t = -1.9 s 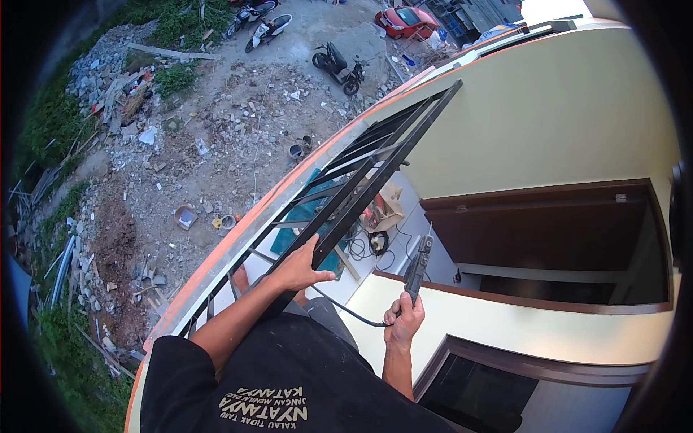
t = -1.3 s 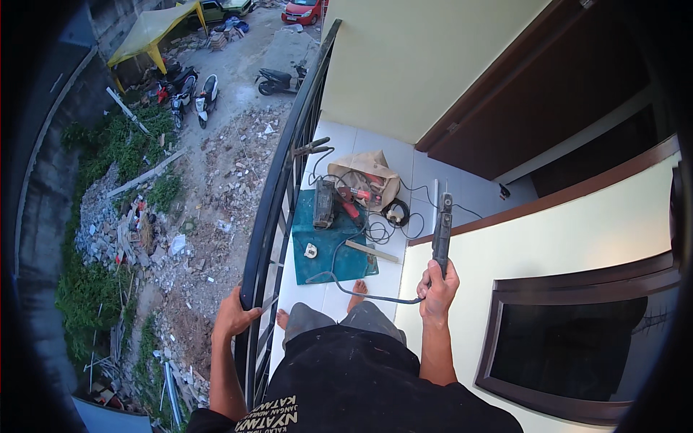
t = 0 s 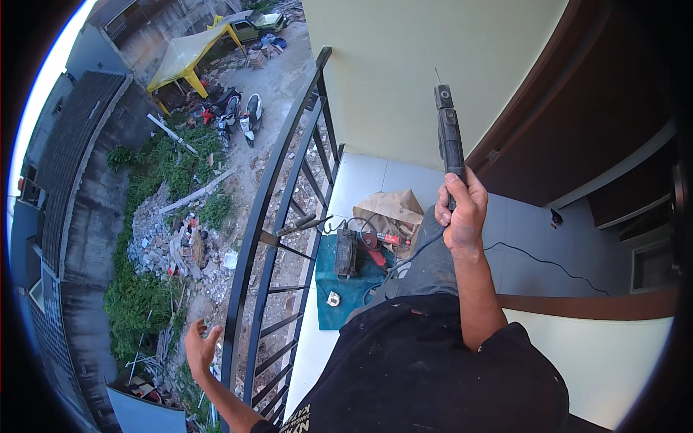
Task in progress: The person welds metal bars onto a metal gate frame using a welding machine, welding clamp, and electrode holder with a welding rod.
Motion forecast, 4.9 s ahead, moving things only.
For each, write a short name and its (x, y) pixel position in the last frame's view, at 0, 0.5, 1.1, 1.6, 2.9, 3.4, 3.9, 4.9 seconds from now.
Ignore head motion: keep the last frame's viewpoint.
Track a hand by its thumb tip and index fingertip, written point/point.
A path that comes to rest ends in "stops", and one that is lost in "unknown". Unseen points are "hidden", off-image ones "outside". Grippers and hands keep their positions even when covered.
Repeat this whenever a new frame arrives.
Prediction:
black electrode holder: (450, 139) (392, 99) (351, 103) (338, 99) stops
left hand: (218, 330)/(201, 322) (307, 114)/(277, 107) (288, 110)/(279, 107) (285, 80)/(274, 94) (282, 81)/(269, 89) stops
right hand: (452, 174)/(449, 177) (405, 113)/(400, 114) (362, 114)/(358, 112) (346, 110)/(345, 109) (345, 110)/(344, 109) stops

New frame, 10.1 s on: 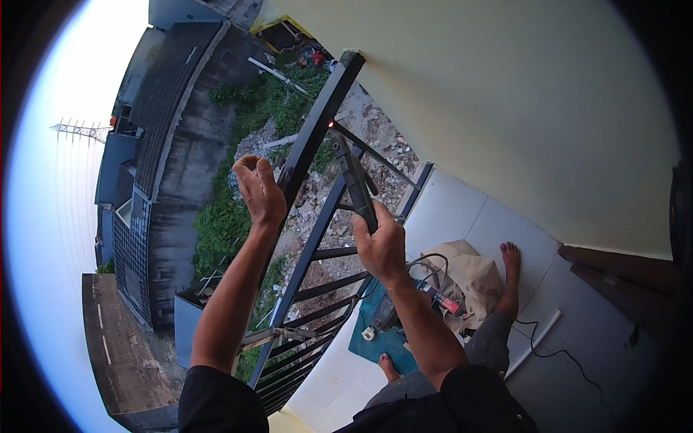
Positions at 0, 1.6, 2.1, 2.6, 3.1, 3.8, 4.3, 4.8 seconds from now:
black electrode holder: (355, 182) (380, 87) (244, 50) (158, 53) (182, 85) (241, 75) (269, 79) (276, 84)
left hand: (261, 158)/(255, 161) (259, 166)/(265, 183) (269, 167)/(278, 182) (275, 169)/(279, 181) (279, 178)/(280, 189) (278, 164)/(288, 194) (277, 158)/(284, 190) (298, 174)/(291, 187)
right hand: (356, 216)/(361, 210) (434, 147)/(406, 118) (330, 98)/(237, 78) (176, 104)/(158, 70) (191, 100)/(186, 78) (218, 64)/(247, 57) (250, 65)/(269, 64) (257, 74)/(281, 71)

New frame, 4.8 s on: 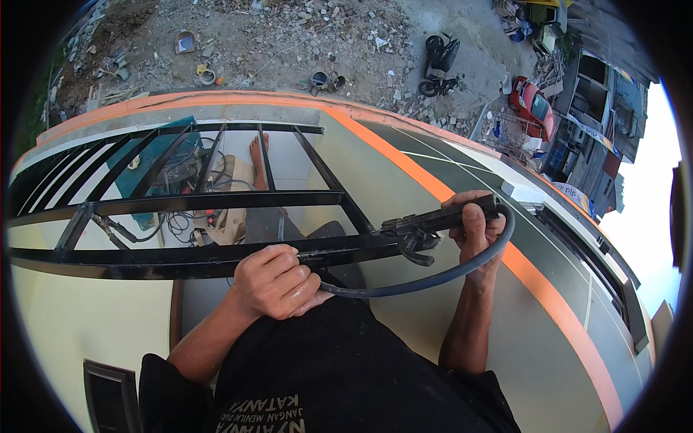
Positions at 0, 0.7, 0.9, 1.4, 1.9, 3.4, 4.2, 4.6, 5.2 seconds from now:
right hand: (469, 202)/(456, 205) (467, 203)/(457, 204) (463, 205)/(456, 198) (473, 216)/(462, 211) (470, 219)/(460, 215) (474, 227)/(468, 218) (469, 224)/(462, 216) (477, 226)/(471, 217) (470, 229)/(465, 220)

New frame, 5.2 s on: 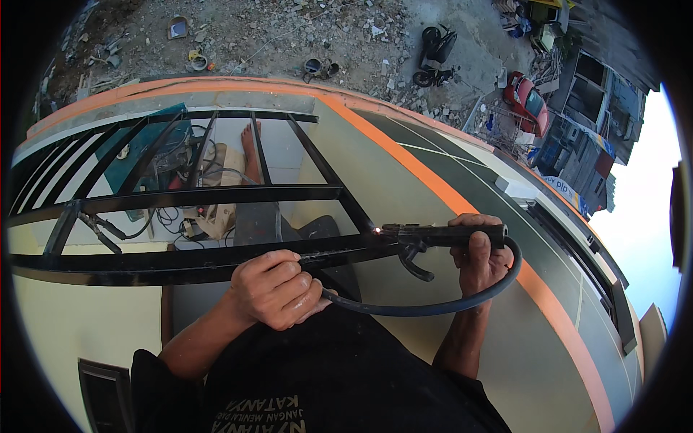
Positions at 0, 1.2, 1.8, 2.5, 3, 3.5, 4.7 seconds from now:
black electrode holder: (444, 235) (445, 233) (443, 228) (391, 415) (214, 360) (185, 303) (190, 241)
left hand: (321, 287)/(311, 285) (324, 287)/(311, 285) (323, 288)/(314, 283) (337, 321)/(334, 302) (222, 363)/(235, 348) (197, 308)/(191, 285) (199, 248)/(197, 235)
right hand: (477, 233)/(470, 222) (478, 230)/(471, 221) (489, 224)/(474, 215) (412, 431)/(450, 427) (252, 361)/(242, 373) (248, 317)/(231, 318) (212, 151)/(216, 148)

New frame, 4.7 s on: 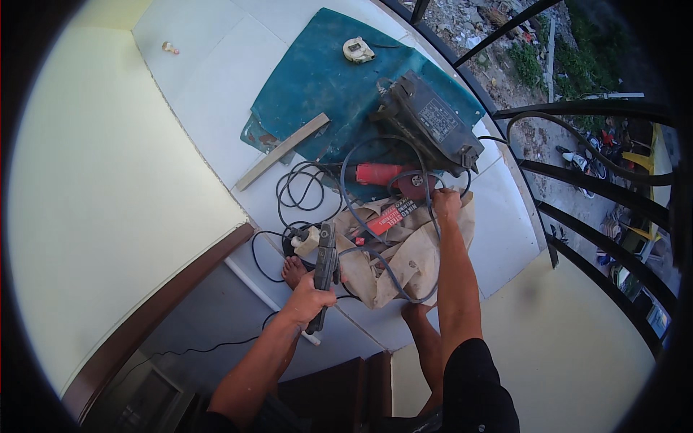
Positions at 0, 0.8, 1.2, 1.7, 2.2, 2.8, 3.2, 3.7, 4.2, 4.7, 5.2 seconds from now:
black electrode holder: (324, 271) (352, 284) (354, 283) (363, 286) (370, 297) (374, 301) (388, 314) outside hidden hidden hidden
long thin welding rod: hidden hidden hidden hidden (421, 209) (452, 210) (518, 237) hidden hidden hidden hidden
left hand: (333, 299)/(343, 274) (360, 311)/(366, 287) (360, 309)/(367, 286) (368, 313)/(377, 291) (375, 324)/(382, 300) (378, 329)/(388, 303) (396, 342)/(404, 312) outside unknown
right hand: (436, 191)/(437, 193) (442, 219)/(442, 213) (443, 213)/(439, 210) (443, 213)/(438, 211) (440, 215)/(436, 212) (480, 202)/(479, 203) (568, 248)/(564, 246) unknown

